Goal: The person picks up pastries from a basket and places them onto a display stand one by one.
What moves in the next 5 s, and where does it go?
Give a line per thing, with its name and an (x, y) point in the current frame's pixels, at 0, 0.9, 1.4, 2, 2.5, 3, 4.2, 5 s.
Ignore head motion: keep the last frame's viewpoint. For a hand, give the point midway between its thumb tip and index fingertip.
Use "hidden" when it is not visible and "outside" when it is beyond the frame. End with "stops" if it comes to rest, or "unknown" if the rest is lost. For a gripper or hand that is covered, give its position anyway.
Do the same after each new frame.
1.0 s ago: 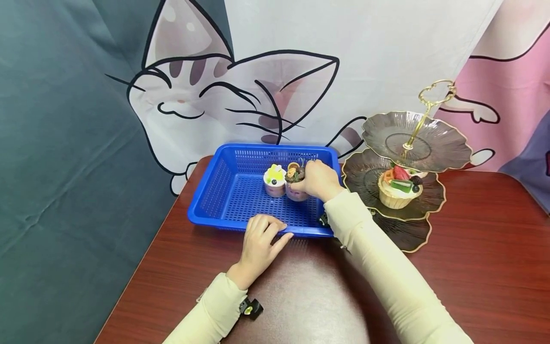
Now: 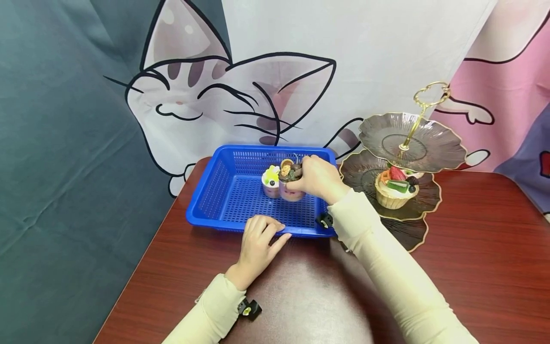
chocolate-topped dessert cup: (291, 181) (304, 189) (329, 196) (365, 201) (394, 189) (429, 158) (459, 114) (440, 113)
right hand: (293, 181) (306, 190) (333, 197) (368, 197) (403, 188) (444, 148) (472, 116) (450, 114)

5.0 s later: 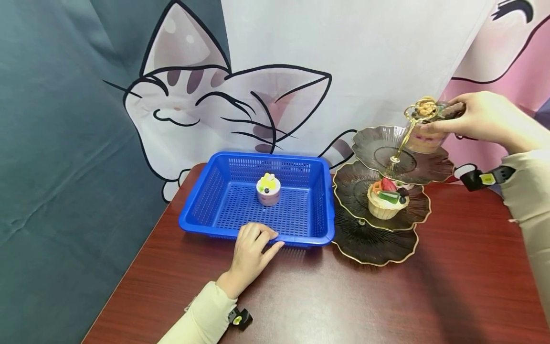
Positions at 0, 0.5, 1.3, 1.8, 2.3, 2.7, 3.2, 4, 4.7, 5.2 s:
chocolate-topped dessert cup: (428, 127) (421, 127) (415, 131) stops
right hand: (438, 129) (427, 124) (424, 127) (427, 126) (434, 121) (451, 113) (461, 101) (436, 144) (364, 181) (318, 192)

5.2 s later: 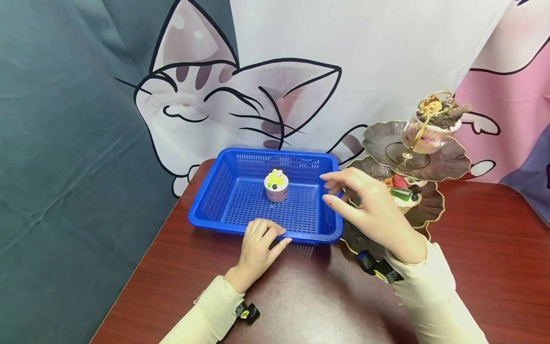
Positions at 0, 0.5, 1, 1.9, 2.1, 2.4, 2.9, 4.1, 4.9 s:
right hand: (325, 189) (292, 185) (280, 163) (279, 171) (279, 173) (277, 177) (276, 181) (277, 185) (278, 179)

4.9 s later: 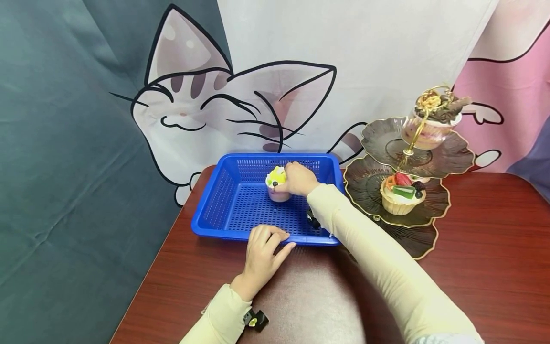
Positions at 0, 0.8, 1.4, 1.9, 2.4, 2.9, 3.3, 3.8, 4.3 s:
cream dessert cup with yellow fruit: (278, 184) (275, 183) (276, 183) (280, 186) (289, 189) (306, 189) (331, 184) (390, 153) (427, 140)
right hand: (278, 183) (276, 183) (277, 182) (282, 184) (292, 189) (311, 185) (339, 179) (404, 150) (441, 138)

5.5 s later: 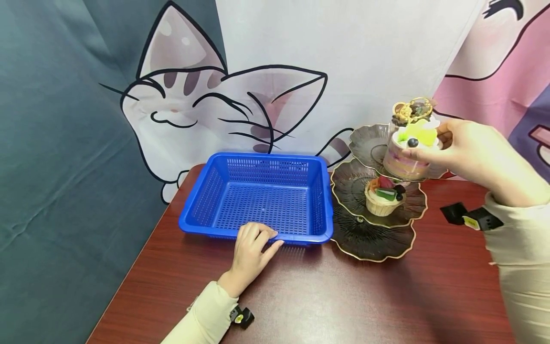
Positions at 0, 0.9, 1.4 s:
right hand: (423, 149) (423, 145) (437, 161)

